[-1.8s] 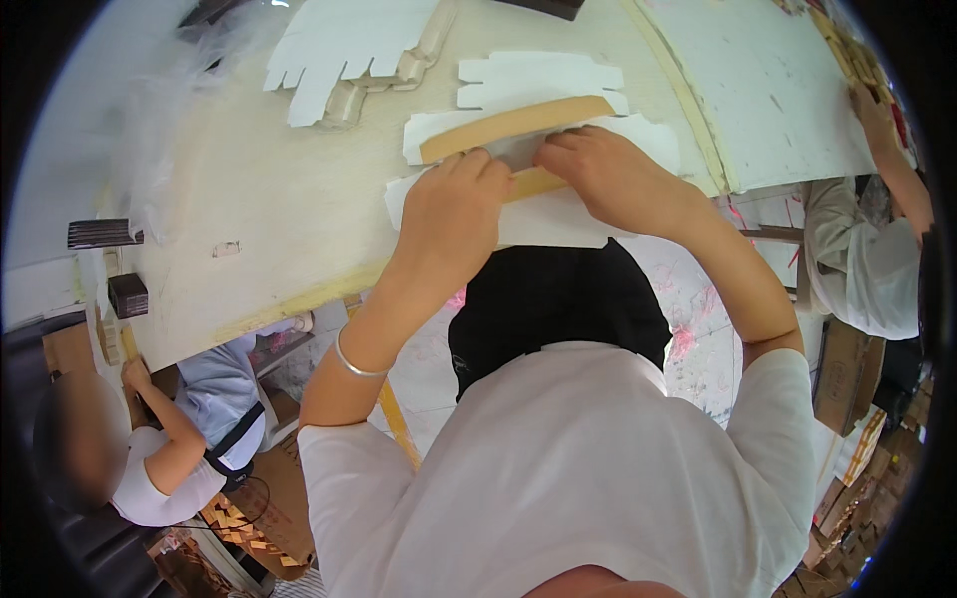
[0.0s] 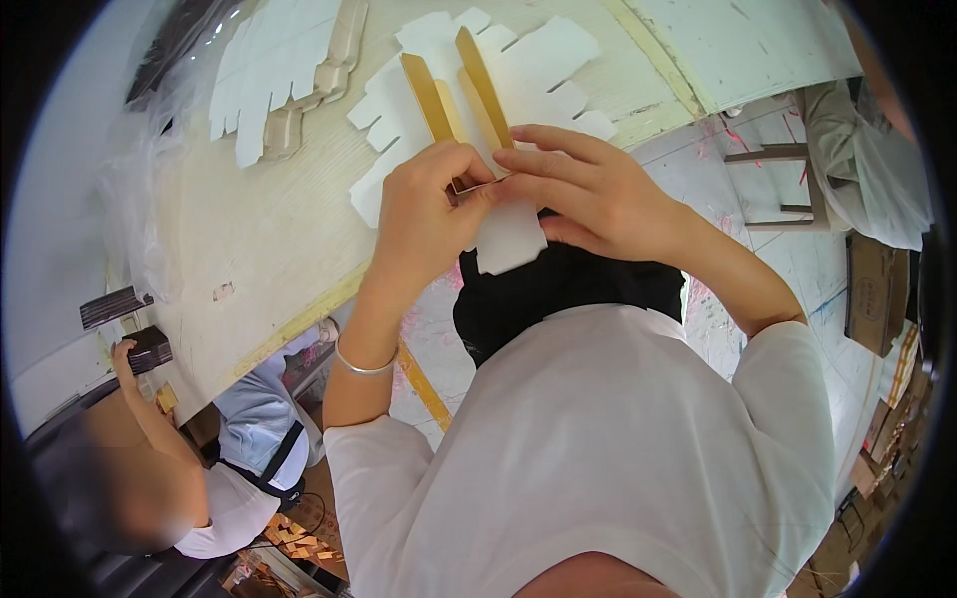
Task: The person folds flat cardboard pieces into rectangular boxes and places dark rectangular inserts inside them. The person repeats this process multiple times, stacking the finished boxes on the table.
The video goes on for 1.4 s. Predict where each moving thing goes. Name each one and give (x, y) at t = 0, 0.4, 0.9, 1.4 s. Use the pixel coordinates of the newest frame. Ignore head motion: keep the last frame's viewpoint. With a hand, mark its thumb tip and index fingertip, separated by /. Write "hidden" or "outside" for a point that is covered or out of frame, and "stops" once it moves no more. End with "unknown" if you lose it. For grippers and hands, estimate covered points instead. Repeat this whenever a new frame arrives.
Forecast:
gold and white cardboard box blank: (467, 132) (452, 116) (456, 111) (465, 134)
left hand: (501, 186)/(480, 187) (476, 163)/(459, 143) (483, 189)/(468, 184) (447, 192)/(443, 180)
right hand: (547, 218)/(507, 182) (507, 173)/(498, 146) (524, 178)/(502, 173) (570, 116)/(521, 81)

